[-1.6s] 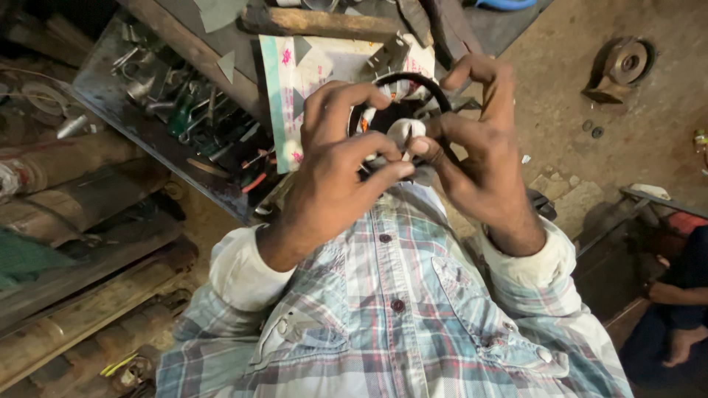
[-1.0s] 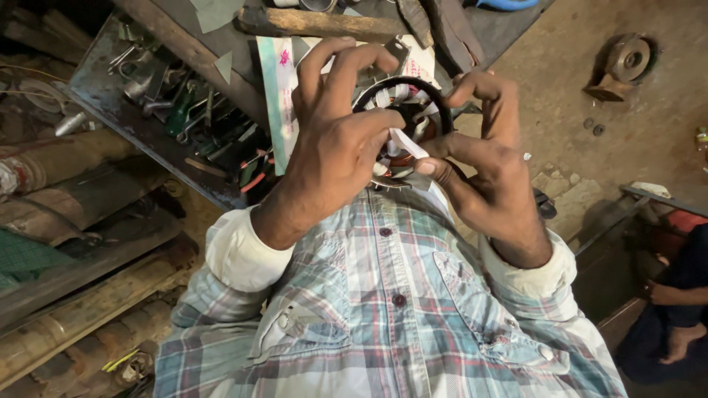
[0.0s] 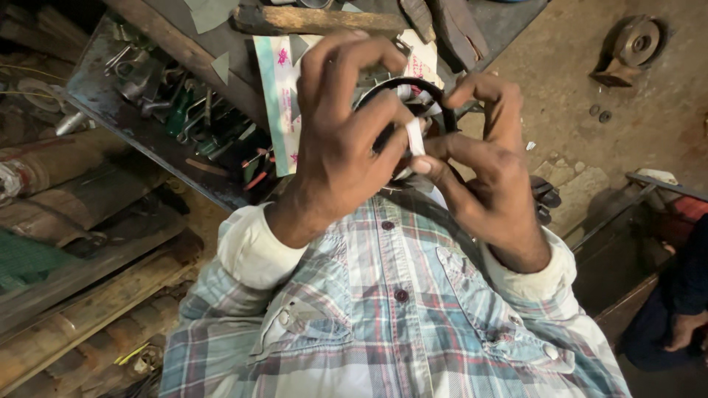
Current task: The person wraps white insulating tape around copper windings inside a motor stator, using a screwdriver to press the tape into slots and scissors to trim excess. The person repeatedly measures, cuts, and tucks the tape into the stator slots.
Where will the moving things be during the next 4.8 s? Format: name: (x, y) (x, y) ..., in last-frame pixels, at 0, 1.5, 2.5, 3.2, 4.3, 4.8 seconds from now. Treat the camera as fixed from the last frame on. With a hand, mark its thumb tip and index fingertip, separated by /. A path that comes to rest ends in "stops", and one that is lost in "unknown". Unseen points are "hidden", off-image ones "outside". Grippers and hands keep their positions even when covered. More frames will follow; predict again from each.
motor stator with copper windings: (403, 130) (389, 118) (402, 129) (406, 126) (397, 132) (397, 132)
white insulating tape strip: (416, 139) (404, 145) (421, 208) (543, 235) (435, 209) (431, 208)
left hand: (406, 123)/(395, 120) (408, 177)/(390, 164) (397, 141)/(402, 133) (406, 170)/(403, 148) (472, 236)/(462, 244) (473, 257)/(463, 252)
right hand: (409, 167)/(421, 152) (401, 146)/(411, 122) (458, 263)/(478, 264) (647, 364)/(613, 322) (582, 224)/(557, 176) (450, 216)/(438, 208)

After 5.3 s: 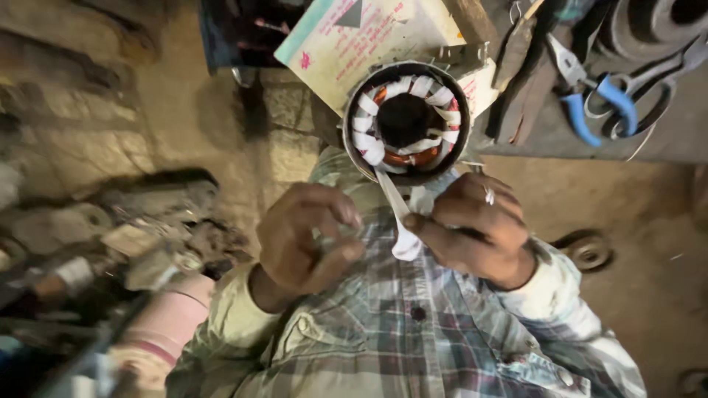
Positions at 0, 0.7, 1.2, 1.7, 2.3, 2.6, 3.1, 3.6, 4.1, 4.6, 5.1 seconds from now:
white insulating tape strip: (400, 216) (387, 237) (387, 232) (389, 220) (386, 226) (378, 240) (384, 241) (387, 241) (405, 261) (419, 190) (417, 185)
left hand: (363, 237)/(345, 230) (373, 293)/(349, 252) (366, 279)/(368, 287) (392, 247)/(372, 222) (374, 242)/(367, 234) (378, 279)/(351, 279) (391, 288)/(379, 273) (408, 320)/(402, 313) (391, 258)/(391, 247) (385, 174)/(391, 162) (379, 167)/(392, 109)
right hand: (402, 219)/(413, 226) (406, 223)/(398, 223) (402, 215)/(399, 216) (404, 229)/(396, 230) (398, 226)/(395, 229) (388, 219)/(372, 218) (394, 215)/(394, 221) (395, 203)/(379, 198) (415, 187)/(402, 184) (433, 177)/(419, 171) (437, 168)/(419, 161)

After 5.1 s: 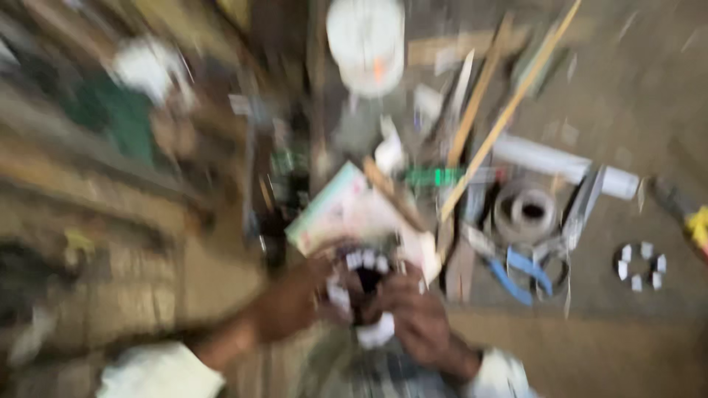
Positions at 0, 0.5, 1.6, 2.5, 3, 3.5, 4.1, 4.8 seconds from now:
white insulating tape strip: (376, 329) (383, 338) (386, 338) (385, 336) (383, 339) (377, 338) (380, 342) (391, 366)
left hand: (348, 314)/(355, 271) (352, 311)/(355, 234) (339, 346)/(331, 313) (337, 317)/(336, 307) (344, 323)/(348, 317) (325, 327)/(346, 318) (336, 326)/(357, 313) (318, 310)/(343, 246)
right hand: (391, 316)/(376, 310) (390, 327)/(376, 321) (375, 332)/(377, 324) (370, 330)/(375, 322) (370, 334)/(367, 322) (373, 330)/(364, 314) (377, 340)/(376, 336) (393, 348)/(387, 353)

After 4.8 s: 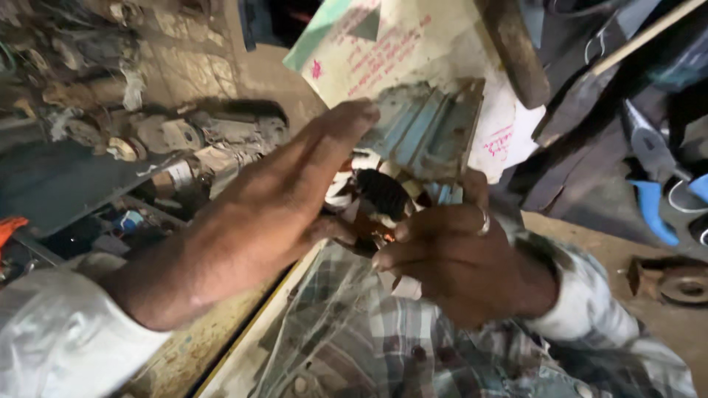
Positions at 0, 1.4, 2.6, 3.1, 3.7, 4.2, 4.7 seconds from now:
motor stator with copper windings: (398, 166) (405, 175) (404, 176) (401, 169) (419, 168) (424, 174) (433, 183)
white insulating tape strip: (405, 286) (347, 241) (361, 216) (344, 199) hidden hidden hidden
green-handled screwdriver: hidden hidden hidden hidden (309, 302) (284, 293) (251, 282)
left hand: (320, 201)/(359, 117) (348, 221)/(313, 124) (354, 221)/(357, 220) (335, 204)/(337, 196) (351, 206)/(367, 210) (361, 204)/(378, 215) (367, 207)/(379, 215)
right hand: (414, 263)/(405, 269) (358, 238)/(344, 236) unknown

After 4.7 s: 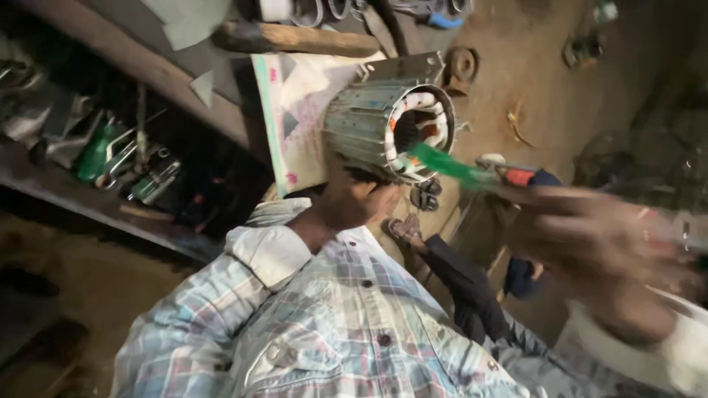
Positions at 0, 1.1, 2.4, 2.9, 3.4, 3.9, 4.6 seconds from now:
green-handled screwdriver: (473, 176) (617, 219) (529, 143) (535, 172) (491, 145) (651, 109) (491, 142)
left hand: (395, 191)/(405, 179) (392, 190)/(396, 181) (392, 187)/(404, 176) (396, 190)/(402, 179) (393, 186)/(384, 186) (395, 183)/(391, 181) (396, 183)/(390, 182)
right hand: (508, 230)/(493, 238) outside/(678, 275) (637, 170)/(632, 148) (642, 202)/(616, 190) (634, 248)/(574, 253) (539, 269)/(522, 246) (539, 255)/(517, 229)

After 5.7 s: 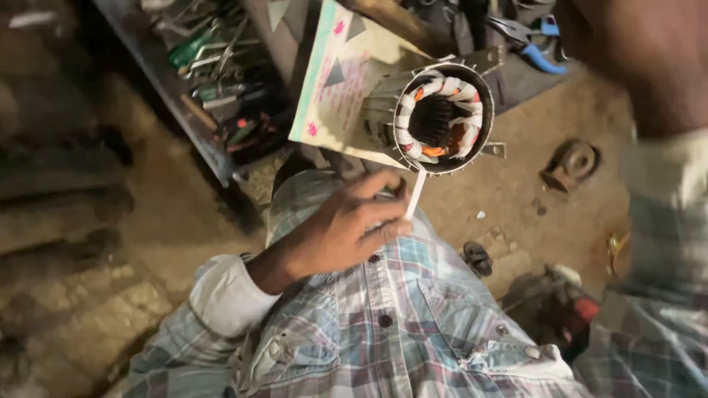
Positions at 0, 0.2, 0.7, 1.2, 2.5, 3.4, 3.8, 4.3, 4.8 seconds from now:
white insulating tape strip: (416, 193) (419, 208) (415, 222) (361, 275) (409, 290) (511, 202) (489, 175) (487, 174) (495, 164)
left hand: (408, 231)/(399, 217) (419, 258)/(409, 258) (422, 283)/(412, 284) (323, 348)/(300, 330) outside (471, 190)/(460, 137) (406, 143)/(427, 51) (408, 119)/(430, 58) (413, 177)/(410, 167)
right hand: (541, 53)/(547, 40) (511, 141)/(517, 129) (418, 205)/(426, 210) (416, 208)/(418, 218) (425, 184)/(426, 185) (472, 167)/(465, 155) (473, 175)/(458, 174) (471, 175)/(466, 171) (488, 167)/(462, 168)

